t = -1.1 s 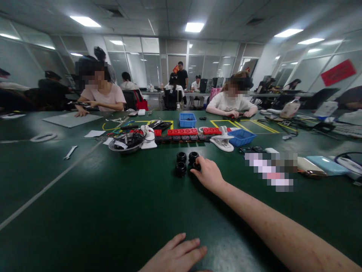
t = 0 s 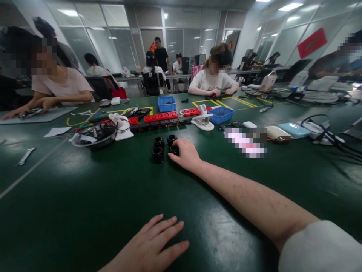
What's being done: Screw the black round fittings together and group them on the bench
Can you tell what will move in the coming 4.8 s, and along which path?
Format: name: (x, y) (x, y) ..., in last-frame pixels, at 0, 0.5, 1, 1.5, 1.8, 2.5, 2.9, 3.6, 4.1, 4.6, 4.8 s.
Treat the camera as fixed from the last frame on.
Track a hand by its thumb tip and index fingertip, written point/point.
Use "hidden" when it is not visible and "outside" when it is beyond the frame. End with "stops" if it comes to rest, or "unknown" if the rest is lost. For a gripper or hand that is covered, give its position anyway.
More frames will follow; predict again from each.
black round fitting: (159, 144) (159, 144) (159, 144) (160, 144) (159, 145) (159, 145) (157, 142) (121, 159) (118, 192) (163, 241) (176, 238)
black ring nut: (159, 141) (159, 141) (159, 141) (160, 143) (160, 142) (159, 143) (157, 140) (121, 156) (119, 189) (164, 237) (177, 234)
left hand: (169, 257)/(187, 246) (136, 168)/(139, 159) (161, 134)/(162, 132) (164, 140)/(164, 137) (163, 144)/(165, 140) (164, 142)/(164, 141) (161, 138)/(160, 137) (126, 159)/(128, 152) (120, 199)/(130, 180) outside/(188, 231) (185, 265)/(195, 227)
right hand: (169, 154)/(172, 146) (171, 148)/(176, 140) (179, 140)/(179, 138) (180, 139)/(179, 139) (180, 139)/(179, 139) (179, 140)/(178, 140) (180, 140)/(178, 141) (179, 142)/(178, 142) (178, 143)/(179, 138) (189, 158)/(187, 157) (187, 162)/(186, 160)

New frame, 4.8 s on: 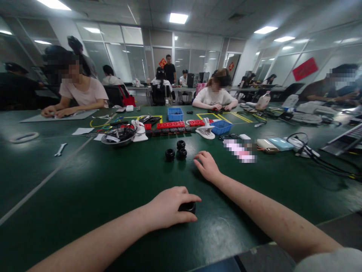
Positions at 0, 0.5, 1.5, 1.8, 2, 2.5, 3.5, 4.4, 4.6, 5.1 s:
black round fitting: (187, 209) (190, 207) (190, 205) (188, 200) (186, 198) (184, 199) (180, 198) (178, 197) (178, 195) (185, 196)
black ring nut: (188, 207) (191, 205) (191, 203) (190, 198) (187, 196) (186, 198) (182, 197) (179, 195) (180, 193) (187, 195)
left hand: (195, 220)/(201, 201) (203, 216)/(200, 197) (192, 218)/(193, 193) (191, 211)/(190, 192) (184, 209)/(188, 190) (181, 208)/(187, 192) (180, 208)/(189, 186) (182, 207)/(188, 191) (185, 207)/(189, 190) (183, 209)/(188, 187)
right hand: (195, 161)/(193, 160) (193, 161)/(192, 162) (188, 185)/(183, 180) (185, 213)/(180, 190) (184, 203)/(181, 190) (182, 203)/(180, 191) (186, 199)/(179, 194) (195, 216)/(188, 216) (194, 205)/(184, 200) (185, 200)/(180, 189)

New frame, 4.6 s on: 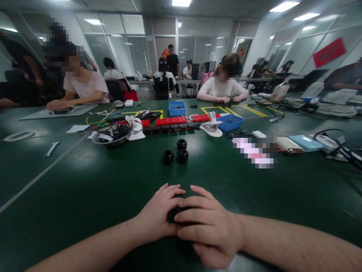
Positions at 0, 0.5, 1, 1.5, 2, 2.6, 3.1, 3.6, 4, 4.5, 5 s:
black round fitting: (174, 215) (183, 215) (176, 217) (180, 216) (178, 217) (177, 215) (185, 210) (178, 217) (177, 217) (183, 216) (176, 217)
black ring nut: (176, 214) (186, 214) (178, 216) (184, 215) (180, 216) (179, 213) (188, 209) (181, 217) (178, 216) (185, 216) (177, 215)
right hand: (194, 244)/(179, 233) (183, 226)/(177, 208) (193, 227)/(182, 230) (193, 221)/(179, 203) (187, 225)/(173, 213) (197, 227)/(182, 235) (178, 223)/(177, 196) (190, 223)/(178, 220) (195, 224)/(184, 229) (182, 230)/(177, 206) (195, 229)/(188, 236)

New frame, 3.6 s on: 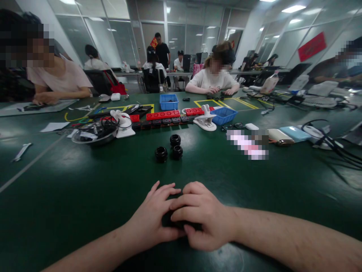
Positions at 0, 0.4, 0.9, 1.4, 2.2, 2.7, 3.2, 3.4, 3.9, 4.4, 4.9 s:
left hand: (178, 232)/(187, 208) (182, 235)/(187, 209) (181, 234)/(188, 203) (182, 236)/(186, 210) (182, 235)/(189, 201) (180, 235)/(188, 206) (181, 235)/(187, 208) (181, 234)/(188, 202) (178, 233)/(189, 202) (184, 236)/(188, 207) (181, 234)/(187, 205)
right hand: (187, 228)/(174, 225) (193, 229)/(181, 236) (179, 238)/(172, 210) (193, 234)/(185, 241) (176, 247)/(173, 208) (190, 238)/(174, 234) (194, 242)/(180, 242) (184, 239)/(171, 213) (180, 235)/(171, 221) (192, 243)/(182, 244) (194, 246)/(175, 247)

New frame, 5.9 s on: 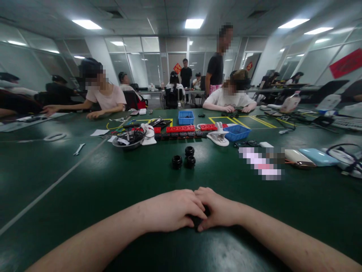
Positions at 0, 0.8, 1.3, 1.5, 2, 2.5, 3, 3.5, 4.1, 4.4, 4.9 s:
black round fitting: (196, 221) (200, 213) (198, 218) (198, 217) (199, 214) (199, 217) (199, 217) (197, 214) stops
black ring nut: (197, 221) (203, 212) (203, 215) (203, 215) stops
left hand: (196, 229)/(213, 227) (219, 227)/(198, 202) (192, 222)/(215, 218) (192, 225)/(208, 214) (205, 232)/(189, 208) (196, 220)/(206, 215) (193, 227)/(203, 211) (205, 231)/(193, 204) (190, 223)/(208, 215) (195, 229)/(201, 210) (207, 238)/(195, 202)

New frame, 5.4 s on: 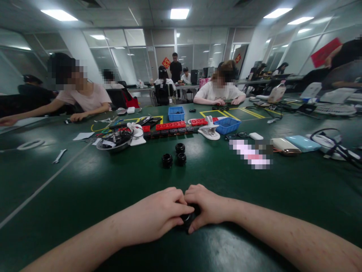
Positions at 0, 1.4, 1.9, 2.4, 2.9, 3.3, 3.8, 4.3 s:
black round fitting: (189, 217) (187, 215) (185, 213) (186, 216) (190, 216) (189, 213) (190, 210) (181, 216)
black ring nut: (194, 213) (193, 212) (193, 211) (193, 212) (194, 212) (194, 211) (194, 208) (183, 212)
left hand: (180, 220)/(198, 217) (179, 223)/(195, 212) (192, 226)/(177, 211) (191, 228)/(197, 212) (183, 222)/(198, 217) (187, 221)/(184, 210) (193, 211)/(186, 207) (185, 227)/(175, 184)
right hand: (189, 235)/(186, 213) (190, 235)/(183, 211) (189, 232)/(186, 211) (188, 234)/(180, 210) (189, 234)/(186, 214) (189, 235)/(184, 213) (188, 235)/(183, 212) (186, 219)/(179, 194)

